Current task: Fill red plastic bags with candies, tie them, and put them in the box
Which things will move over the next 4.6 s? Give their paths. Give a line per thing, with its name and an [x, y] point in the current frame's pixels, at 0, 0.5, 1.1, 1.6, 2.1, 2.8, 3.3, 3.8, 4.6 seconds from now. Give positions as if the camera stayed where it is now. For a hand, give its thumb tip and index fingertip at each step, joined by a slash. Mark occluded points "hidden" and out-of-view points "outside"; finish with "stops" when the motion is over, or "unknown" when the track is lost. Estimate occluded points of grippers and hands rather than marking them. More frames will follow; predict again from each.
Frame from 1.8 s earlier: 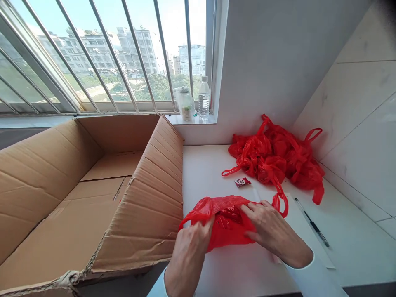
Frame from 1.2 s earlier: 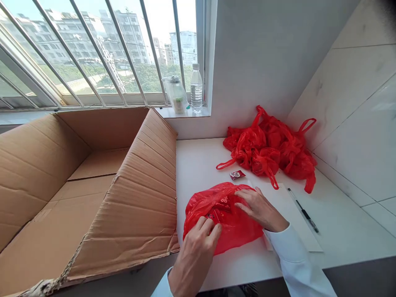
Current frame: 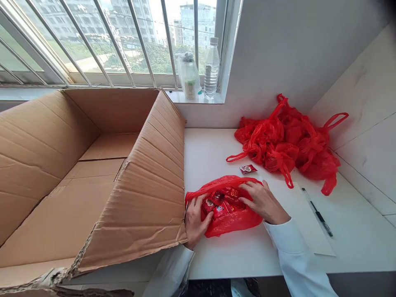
red plastic bag of candies: [225, 206] [223, 204] [218, 201] [229, 201] stops
red wrapped candy with dark label: hidden hidden hidden hidden hidden hidden [226, 200] [227, 202] [226, 209]
left hand: [210, 211]/[210, 196] [210, 206]/[213, 197] [209, 205]/[214, 201] [223, 203]/[227, 193] [220, 197]/[222, 192] [219, 211]/[224, 198] [219, 203]/[222, 196] [222, 204]/[222, 194] [224, 204]/[220, 196]
right hand: [243, 196]/[237, 190] [234, 194]/[223, 187] [223, 189]/[220, 187] [244, 194]/[235, 192] [240, 196]/[234, 185] [238, 212]/[234, 204] [241, 209]/[236, 203] [230, 202]/[227, 196] [230, 204]/[228, 208]

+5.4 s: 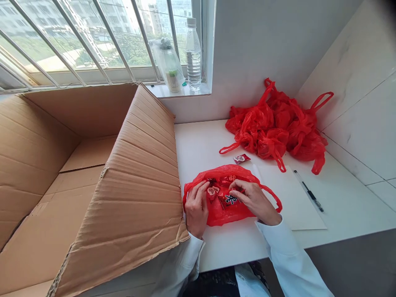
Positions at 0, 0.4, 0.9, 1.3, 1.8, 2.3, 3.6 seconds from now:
red plastic bag of candies: [223, 195] [222, 194] [225, 192] [226, 191] [232, 192] [239, 197] [227, 245]
red wrapped candy with dark label: [230, 200] [223, 196] [226, 196] [224, 196] [221, 194] hidden hidden
left hand: [206, 193]/[211, 183] [207, 193]/[215, 181] [224, 201]/[225, 188] [230, 210]/[238, 202] [187, 202]/[189, 181] [189, 186]/[160, 150] [229, 209]/[229, 224]
right hand: [231, 190]/[230, 194] [230, 190]/[223, 185] [256, 188]/[247, 177] [265, 191]/[271, 173] [289, 181]/[291, 160] [306, 146]/[308, 136] [215, 252]/[189, 228]

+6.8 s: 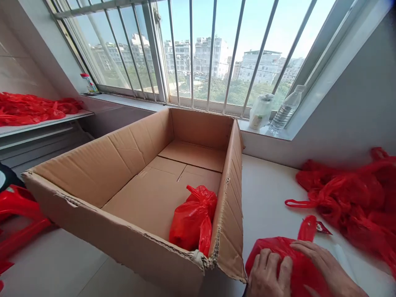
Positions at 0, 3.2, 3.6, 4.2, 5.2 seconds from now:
red plastic bag of candies: [286, 264] [191, 197] stops
red plastic bag of candies: [331, 202] [324, 187] [317, 180] [291, 235] [298, 242]
right hand: [307, 280]/[296, 247] [319, 186]/[324, 183] [335, 177]/[326, 176] [325, 274]/[316, 244] [346, 269]/[333, 247]

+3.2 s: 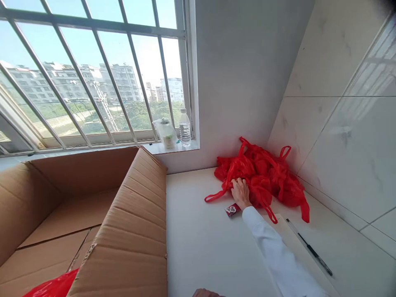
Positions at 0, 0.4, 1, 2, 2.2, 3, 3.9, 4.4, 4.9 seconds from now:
red plastic bag of candies: [233, 183] [221, 184] [214, 256] [221, 258] [217, 254] [227, 258] [228, 269] [228, 256] [237, 261]
right hand: [229, 185]/[231, 181] [226, 179]/[224, 179] [241, 276]/[227, 252] [249, 257]/[239, 242] [240, 265]/[225, 254] [264, 247]/[264, 243] [255, 230]/[254, 232] [257, 225]/[256, 224] unknown

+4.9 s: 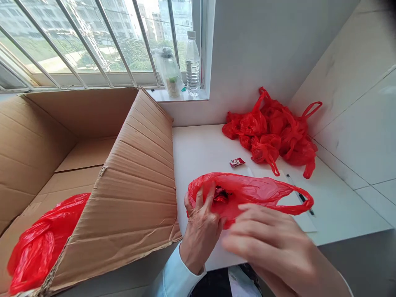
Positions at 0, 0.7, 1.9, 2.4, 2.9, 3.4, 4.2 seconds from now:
red plastic bag of candies: [232, 195] [226, 195] [222, 197] stops
red wrapped candy with white label: hidden hidden hidden hidden [218, 192] [229, 185] [234, 192]
left hand: [221, 215]/[220, 220] [216, 213]/[219, 215] [203, 211]/[204, 193] [199, 209]/[208, 191] [204, 210]/[208, 199] [207, 206]/[211, 205] [211, 205]/[203, 192]

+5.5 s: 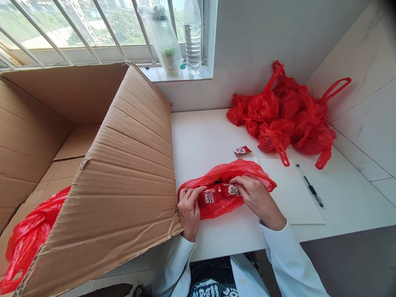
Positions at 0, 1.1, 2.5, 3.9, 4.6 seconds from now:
red wrapped candy with white label: [233, 190] [228, 190] [253, 151] [244, 156] [244, 156]
red wrapped candy with white label: [209, 196] [209, 199] hidden [215, 202] [215, 202]
left hand: [197, 194]/[207, 188] [197, 195]/[206, 190] [221, 208]/[220, 194] [213, 189]/[210, 174] [208, 187]/[209, 181]
right hand: [237, 184]/[228, 187] [235, 190]/[232, 196] [251, 149]/[252, 148] [233, 180]/[233, 172] [231, 185]/[230, 175]

